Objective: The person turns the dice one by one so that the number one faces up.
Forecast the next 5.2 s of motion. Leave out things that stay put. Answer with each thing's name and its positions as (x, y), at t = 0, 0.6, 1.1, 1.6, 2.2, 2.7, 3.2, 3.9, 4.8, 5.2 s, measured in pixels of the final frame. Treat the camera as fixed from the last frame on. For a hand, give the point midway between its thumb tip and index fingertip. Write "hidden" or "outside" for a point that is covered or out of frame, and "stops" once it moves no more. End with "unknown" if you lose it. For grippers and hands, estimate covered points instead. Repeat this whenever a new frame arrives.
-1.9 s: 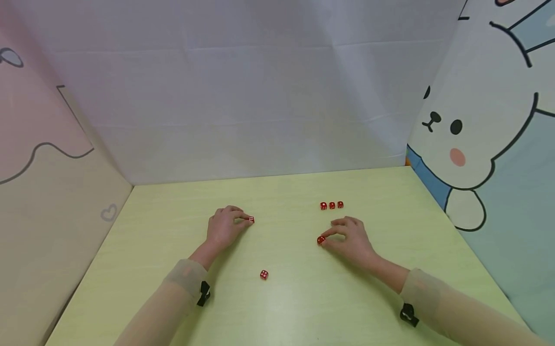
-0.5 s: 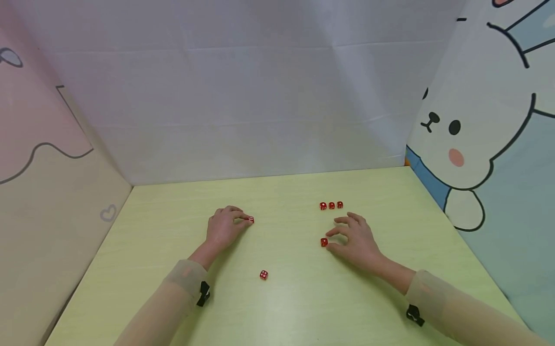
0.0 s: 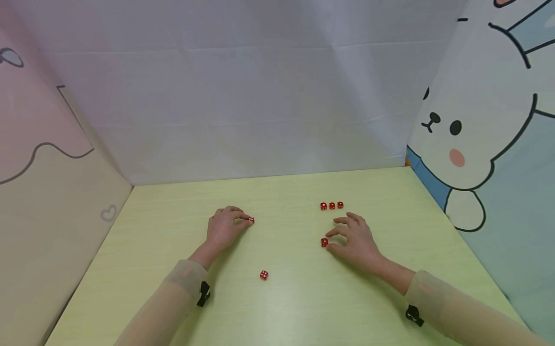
red die with white pips: (324, 242) (324, 243) (334, 237) (350, 222) (353, 206) stops
right hand: (326, 243) (326, 245) (335, 239) (350, 225) (353, 206) (350, 204) (350, 204) (352, 203) (326, 225) (284, 268)

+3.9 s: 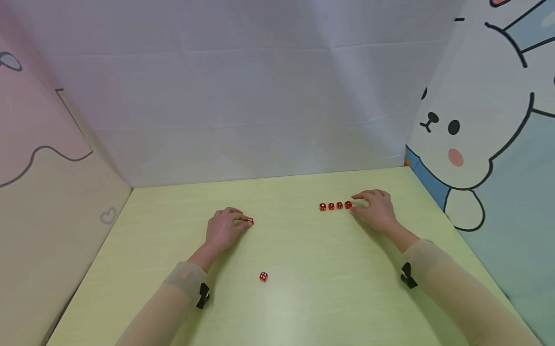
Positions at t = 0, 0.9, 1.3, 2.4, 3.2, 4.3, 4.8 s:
red die with white pips: (264, 276) (264, 276) (264, 276) (264, 275) (320, 242) stops
right hand: (351, 203) (325, 225) (283, 268) (265, 276) (320, 245) stops

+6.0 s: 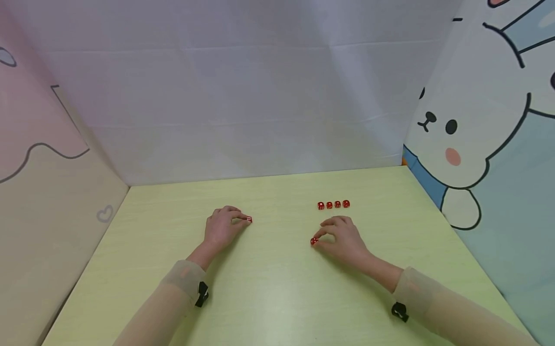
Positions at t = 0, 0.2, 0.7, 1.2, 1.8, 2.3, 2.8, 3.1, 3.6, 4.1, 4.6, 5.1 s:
red die with white pips: (314, 241) (313, 242) (310, 245) (311, 246) (314, 248) (315, 248) (315, 248) (319, 246) (346, 228) (360, 210) (358, 204) (355, 203)
right hand: (314, 243) (313, 244) (310, 247) (312, 248) (316, 249) (315, 248) (314, 249) (319, 248) (346, 230) (360, 211) (357, 205) (355, 202)

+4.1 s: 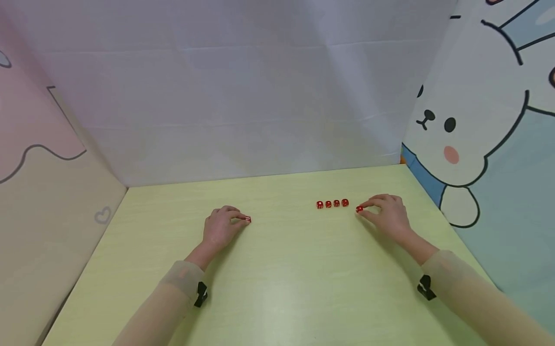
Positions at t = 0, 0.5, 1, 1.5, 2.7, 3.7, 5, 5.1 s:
red die with white pips: (248, 219) (248, 219) (248, 219) hidden (270, 236) (274, 242) stops

